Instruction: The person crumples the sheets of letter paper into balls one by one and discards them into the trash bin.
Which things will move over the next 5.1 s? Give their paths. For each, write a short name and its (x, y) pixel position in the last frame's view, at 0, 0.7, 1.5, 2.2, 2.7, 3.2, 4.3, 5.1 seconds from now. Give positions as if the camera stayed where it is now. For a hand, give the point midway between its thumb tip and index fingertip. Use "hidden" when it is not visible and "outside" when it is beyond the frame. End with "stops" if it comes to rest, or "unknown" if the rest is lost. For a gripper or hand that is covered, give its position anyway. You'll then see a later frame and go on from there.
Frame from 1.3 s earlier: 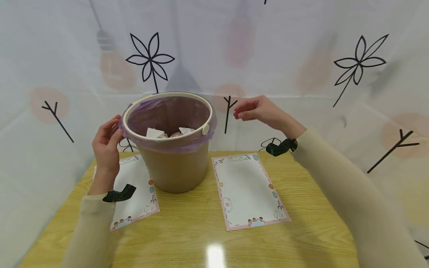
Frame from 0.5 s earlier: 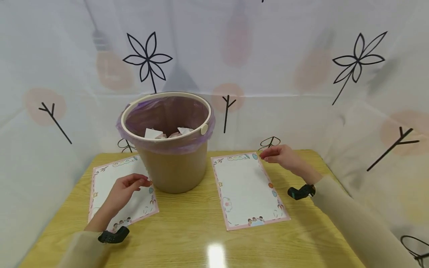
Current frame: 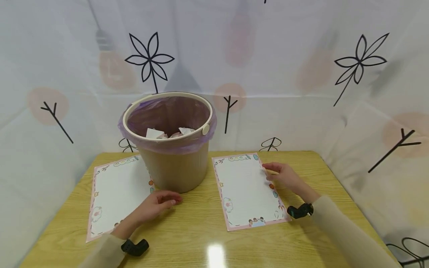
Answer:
white letter paper with pink border: (249, 190) (242, 185) (237, 189) (238, 191) (236, 188) (233, 187) (235, 178) (235, 174)
left hand: (184, 200) (208, 199) (218, 206) (215, 209) (218, 206) (223, 203) (233, 191) (232, 181)
right hand: (271, 173) (263, 183) (261, 190) (259, 183) (257, 183) (251, 183) (241, 181) (240, 178)

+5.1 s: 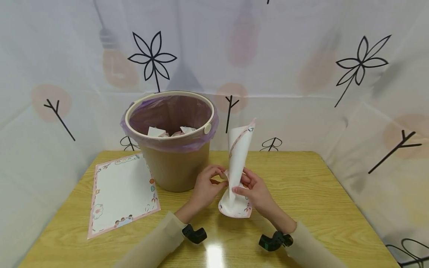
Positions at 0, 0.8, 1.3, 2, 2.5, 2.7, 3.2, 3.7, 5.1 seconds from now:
white letter paper with pink border: (237, 173) (239, 175) (239, 172) (236, 169) (235, 171) (235, 172) (236, 171) (233, 172) (235, 189)
left hand: (233, 181) (241, 184) (235, 179) (230, 177) (236, 176) (237, 176) (238, 170) (236, 165) (236, 178)
right hand: (241, 177) (244, 171) (245, 170) (258, 160) (246, 171) (245, 172) (243, 176) (245, 184) (249, 175)

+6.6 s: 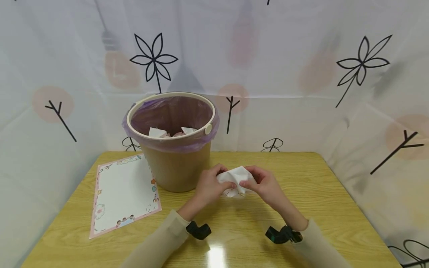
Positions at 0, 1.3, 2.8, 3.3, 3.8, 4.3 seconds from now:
white letter paper with pink border: (235, 181) (236, 195) (235, 183) (233, 184) stops

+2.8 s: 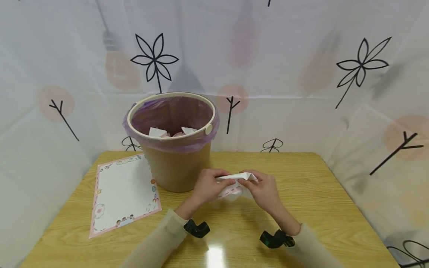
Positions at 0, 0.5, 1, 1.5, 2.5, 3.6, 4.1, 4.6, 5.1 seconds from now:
white letter paper with pink border: (235, 183) (233, 184) (233, 184) (233, 186) (235, 190) (238, 177) (238, 175) (239, 177) (239, 180)
right hand: (245, 178) (245, 175) (247, 173) (248, 173) (241, 176) (251, 169) (247, 173) stops

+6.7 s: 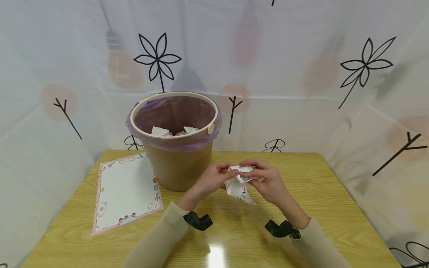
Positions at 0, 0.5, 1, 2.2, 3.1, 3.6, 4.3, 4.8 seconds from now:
white letter paper with pink border: (239, 182) (239, 171) (239, 163) (241, 174) (242, 179) (245, 180) (241, 180) (234, 172)
left hand: (245, 171) (238, 165) (237, 162) (243, 171) (247, 175) (245, 178) (246, 177) (235, 167)
right hand: (249, 178) (262, 163) (257, 165) (248, 171) (249, 174) (252, 175) (247, 178) (252, 169)

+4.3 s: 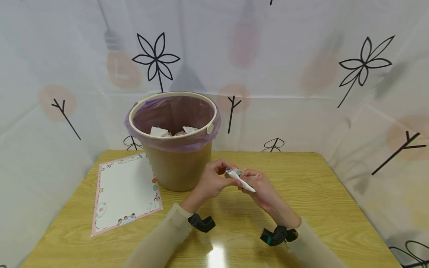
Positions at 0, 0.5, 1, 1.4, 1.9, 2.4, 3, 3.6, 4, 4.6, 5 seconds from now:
white letter paper with pink border: (241, 179) (233, 172) (235, 173) (233, 173) (232, 175) (234, 174) (238, 172) (237, 172) (238, 172) (240, 172) (242, 169)
left hand: (245, 177) (234, 167) (238, 169) (235, 166) (233, 166) (239, 169) (245, 174) (242, 173) (242, 171) (238, 169) (220, 172)
right hand: (247, 178) (251, 169) (246, 178) (247, 172) (244, 186) (246, 182) (249, 171) (245, 173) (244, 174) (247, 174) (250, 170)

